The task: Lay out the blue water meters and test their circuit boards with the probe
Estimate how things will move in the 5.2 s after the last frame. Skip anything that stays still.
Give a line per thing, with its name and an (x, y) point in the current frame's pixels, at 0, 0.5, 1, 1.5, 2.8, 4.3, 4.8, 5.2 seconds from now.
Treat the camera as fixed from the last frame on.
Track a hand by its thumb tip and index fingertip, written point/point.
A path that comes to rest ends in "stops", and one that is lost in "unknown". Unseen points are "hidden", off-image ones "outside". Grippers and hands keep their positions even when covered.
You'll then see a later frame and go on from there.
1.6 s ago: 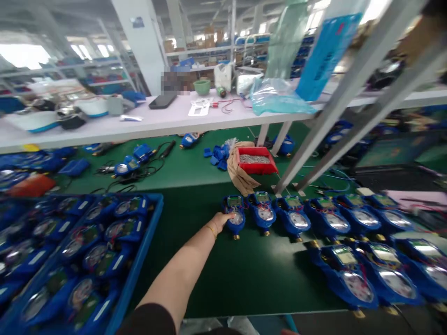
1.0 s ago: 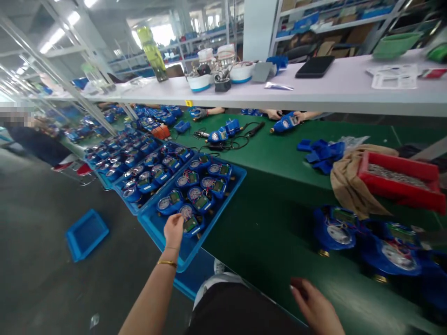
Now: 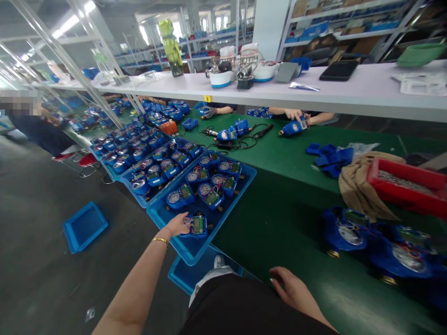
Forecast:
blue water meter: (193, 224) (194, 226) (226, 231) (269, 239) hidden hidden outside outside
blue water meter: (210, 195) (210, 195) (210, 195) (210, 195) (210, 195) (202, 220) (197, 213) (228, 211)
left hand: (189, 218)/(187, 215) (195, 225)/(194, 224) unknown
right hand: (275, 280)/(270, 276) (277, 287)/(271, 280) (263, 272)/(266, 267) (294, 275)/(290, 272) (351, 273)/(348, 276) (203, 213)/(205, 211) (197, 206)/(199, 204) (236, 207)/(238, 204)

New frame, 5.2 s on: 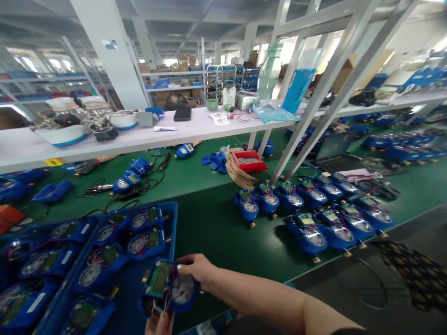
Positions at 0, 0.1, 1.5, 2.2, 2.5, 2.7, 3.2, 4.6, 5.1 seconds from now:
blue water meter: (170, 285) (187, 274) (226, 211) stops
blue water meter: (145, 244) (145, 244) (147, 246) (142, 267) (188, 266) (225, 270) (253, 262) (281, 238) (282, 233)
blue water meter: (82, 318) (82, 318) (82, 318) (82, 318) (82, 318) (82, 318) hidden outside (153, 293)
left hand: (176, 300)/(175, 293) (186, 293)/(182, 285) (143, 249)/(150, 250) (132, 269)/(142, 265) (182, 260)/(186, 261) (220, 258)/(220, 261) (239, 229)/(238, 232) (97, 318)/(89, 331) unknown
right hand: (176, 269)/(176, 263) (193, 259)/(192, 256) (238, 281)/(238, 282) (250, 286)/(250, 288) (244, 268)/(244, 274) (247, 262)/(246, 252) (267, 281)/(260, 249) (285, 251)/(294, 238) (300, 263)/(304, 251)

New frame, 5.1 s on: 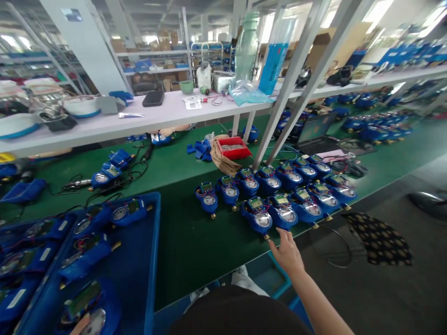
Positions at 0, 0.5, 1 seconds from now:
blue water meter: (134, 281) (172, 248) (243, 236)
right hand: (272, 239)/(276, 229) (257, 223)/(266, 213) (266, 232)/(278, 221)

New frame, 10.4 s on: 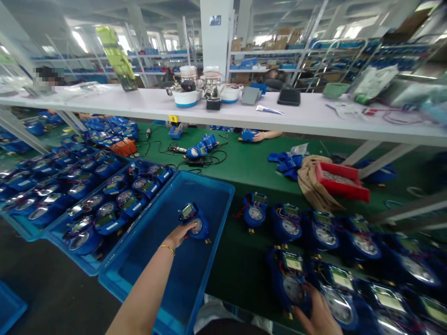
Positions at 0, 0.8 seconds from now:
blue water meter: (193, 221) (225, 239)
left hand: (195, 222)/(196, 223) (214, 232)/(215, 233)

